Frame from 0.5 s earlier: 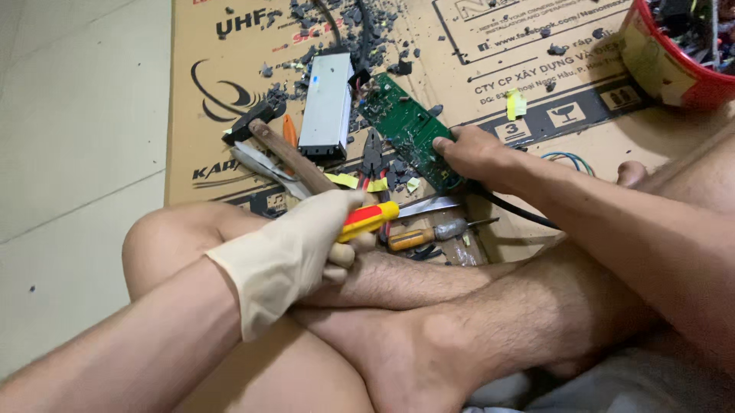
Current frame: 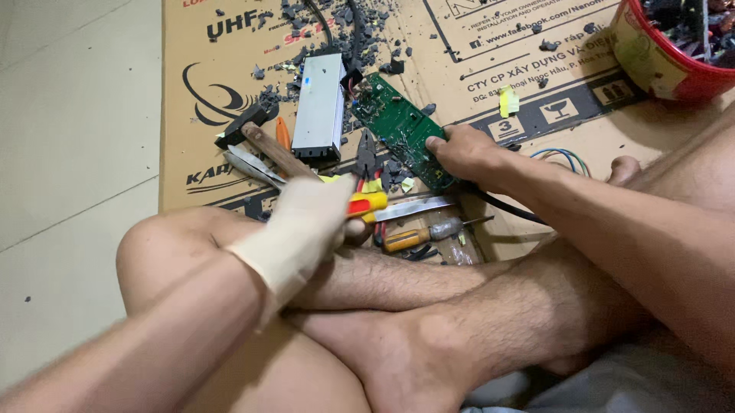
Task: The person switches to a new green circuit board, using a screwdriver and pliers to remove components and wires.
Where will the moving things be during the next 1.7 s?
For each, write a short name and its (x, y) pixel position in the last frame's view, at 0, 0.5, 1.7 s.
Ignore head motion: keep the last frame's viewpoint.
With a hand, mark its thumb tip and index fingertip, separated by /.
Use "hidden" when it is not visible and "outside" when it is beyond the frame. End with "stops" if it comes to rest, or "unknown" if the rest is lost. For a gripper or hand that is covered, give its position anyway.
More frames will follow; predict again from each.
yellow and red screwdriver: (363, 204) (383, 193) (360, 167)
left hand: (364, 181)/(346, 200) (377, 208)/(367, 195) (360, 179)/(341, 155)

